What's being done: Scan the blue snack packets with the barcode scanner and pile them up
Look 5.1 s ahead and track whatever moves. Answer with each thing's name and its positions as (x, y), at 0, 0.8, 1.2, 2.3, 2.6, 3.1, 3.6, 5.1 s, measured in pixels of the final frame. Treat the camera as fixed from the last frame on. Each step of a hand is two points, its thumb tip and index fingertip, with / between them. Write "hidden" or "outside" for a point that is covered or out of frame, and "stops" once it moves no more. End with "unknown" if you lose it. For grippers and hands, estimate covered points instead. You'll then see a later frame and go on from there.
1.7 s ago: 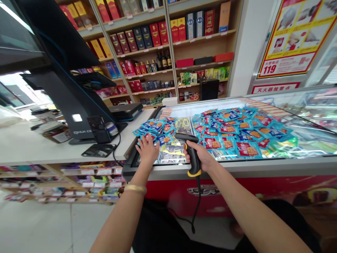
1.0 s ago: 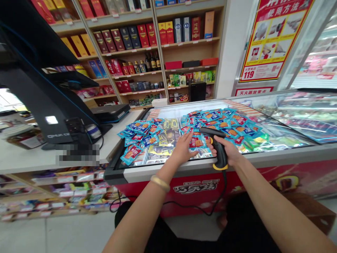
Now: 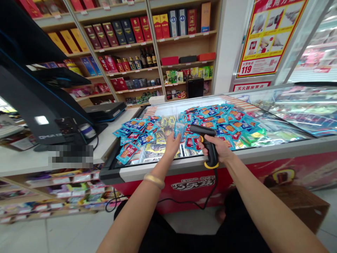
black and yellow barcode scanner: (209, 143) (194, 144) (179, 147) (236, 140) (229, 139) (211, 141) (206, 142) (178, 146)
blue snack packet: (180, 130) (157, 130) (130, 147) (128, 145) (128, 145) (128, 145) (128, 145) hidden
blue snack packet: (200, 140) (200, 140) (200, 140) (204, 144) (199, 141) (175, 134) (173, 134) (126, 144)
left hand: (181, 133)/(181, 130) (160, 133)/(159, 125) (140, 147)/(132, 139) (207, 151)/(204, 133) (198, 144)/(199, 132) (171, 128)/(175, 131) (168, 133)/(175, 132) (137, 142)/(126, 134)
right hand: (203, 136)/(200, 140) (187, 137)/(187, 143) (171, 140)/(172, 145) (230, 133)/(226, 137) (222, 132)/(221, 137) (204, 135)/(203, 139) (200, 135)/(199, 140) (171, 139)/(172, 145)

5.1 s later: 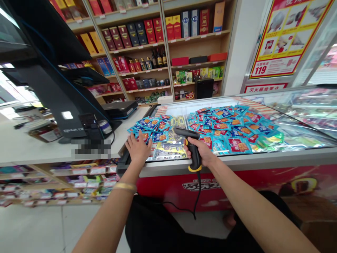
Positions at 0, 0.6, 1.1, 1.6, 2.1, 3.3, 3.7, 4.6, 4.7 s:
black and yellow barcode scanner: (192, 145) (236, 139) (233, 141) (233, 141) (232, 144) (201, 149) (196, 148) (271, 142) (270, 141)
blue snack packet: hidden (206, 141) (207, 140) (202, 137) (200, 134) (167, 134) (147, 143) (154, 142) (154, 142)
left hand: (150, 140)/(139, 131) (210, 145)/(199, 130) (203, 145)/(199, 131) (205, 141)/(197, 132) (204, 137)/(203, 138) (170, 137)/(172, 136) (158, 138)/(149, 132) (239, 153)/(240, 134) (241, 151)/(244, 139)
right hand: (186, 138)/(186, 144) (230, 131)/(227, 136) (227, 134)/(224, 139) (228, 135)/(225, 140) (227, 139)/(222, 142) (194, 145)/(193, 149) (189, 143)/(188, 147) (264, 134)/(259, 138) (263, 134)/(257, 138)

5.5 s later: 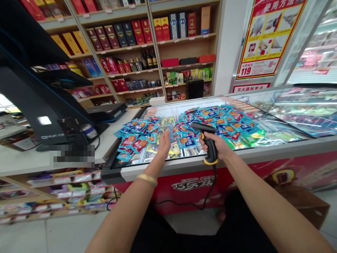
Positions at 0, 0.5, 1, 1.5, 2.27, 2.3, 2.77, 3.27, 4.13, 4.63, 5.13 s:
black and yellow barcode scanner: (209, 140) (200, 142) (199, 143) (184, 144) (211, 139) (211, 139) (211, 140) (210, 140) (206, 144) (204, 146) (197, 143)
blue snack packet: (170, 133) (171, 132) (167, 133) (138, 143) (144, 143) (144, 143) (144, 143) (144, 143) (144, 143) (144, 143) hidden
blue snack packet: (187, 141) (187, 141) (187, 141) (188, 142) (189, 142) (189, 142) (183, 140) (180, 138) (173, 135) (170, 134) (143, 129)
left hand: (169, 128)/(174, 129) (168, 128)/(174, 131) (169, 129)/(171, 129) (147, 142)/(144, 134) (190, 148)/(188, 136) (190, 148)/(188, 136) (184, 143)/(182, 133) (184, 146)/(176, 135) unknown
right hand: (202, 133)/(200, 138) (193, 137)/(192, 142) (191, 137)/(191, 141) (176, 138)/(177, 144) (205, 132)/(205, 137) (205, 132)/(204, 137) (205, 133)/(203, 137) (205, 133)/(204, 138) (199, 140)/(198, 144) (196, 141)/(198, 146) (189, 137)/(190, 142)

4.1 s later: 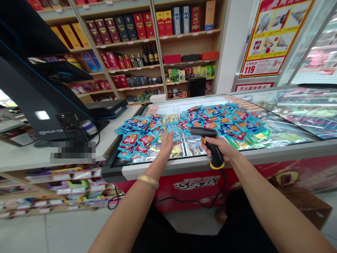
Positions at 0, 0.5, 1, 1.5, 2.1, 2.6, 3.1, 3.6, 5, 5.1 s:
black and yellow barcode scanner: (211, 143) (209, 145) (201, 142) (206, 138) (226, 133) (224, 133) (213, 140) (208, 140) (206, 135) (216, 134)
blue snack packet: (176, 133) (173, 132) (145, 126) (144, 124) hidden hidden hidden hidden hidden hidden
blue snack packet: hidden hidden hidden hidden (194, 125) (188, 127) (181, 128) (184, 129) hidden hidden
right hand: (204, 139)/(202, 143) (200, 140)/(202, 145) (193, 136)/(193, 140) (199, 131)/(199, 136) (220, 125)/(219, 131) (219, 125)/(218, 131) (205, 131)/(205, 136) (200, 132)/(201, 138) (200, 129)/(200, 133) (209, 127)/(209, 132)

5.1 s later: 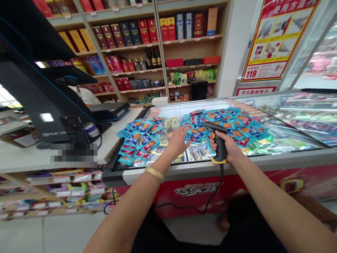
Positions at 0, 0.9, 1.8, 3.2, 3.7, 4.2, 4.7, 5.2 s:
black and yellow barcode scanner: (219, 139) (221, 144) (216, 148) (209, 141) (217, 141) (217, 142) (213, 147) (213, 147)
blue snack packet: hidden hidden hidden (185, 130) (186, 129) (177, 130) (181, 131) (184, 136)
left hand: (189, 141)/(189, 128) (183, 135)/(181, 132) (183, 133)/(184, 133) (179, 138)/(176, 127) (194, 136)/(190, 129) (172, 125)/(175, 131) (183, 134)/(180, 135) (183, 136)/(180, 133)
right hand: (212, 132)/(212, 137) (213, 137)/(212, 141) (207, 141)/(209, 147) (203, 133)/(203, 138) (211, 133)/(210, 138) (210, 133)/(210, 139) (205, 140)/(204, 145) (205, 141)/(204, 145)

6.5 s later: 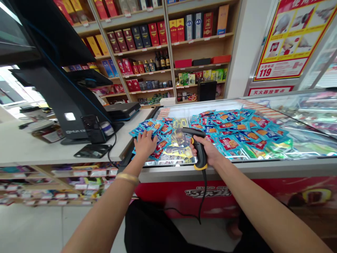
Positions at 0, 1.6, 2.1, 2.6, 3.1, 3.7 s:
black and yellow barcode scanner: (198, 144) (234, 141) (227, 148) (227, 148) (206, 143) (211, 142)
blue snack packet: hidden (195, 131) (192, 131) (192, 131) (151, 125) hidden
left hand: (155, 136)/(151, 129) (191, 130)/(192, 138) (189, 126)/(188, 137) (190, 128)/(189, 137) (152, 125)/(152, 121) (174, 132)/(170, 124)
right hand: (191, 137)/(191, 142) (227, 133)/(227, 138) (217, 140)/(218, 146) (217, 140)/(219, 146) (198, 136)/(200, 141) (204, 134)/(204, 139)

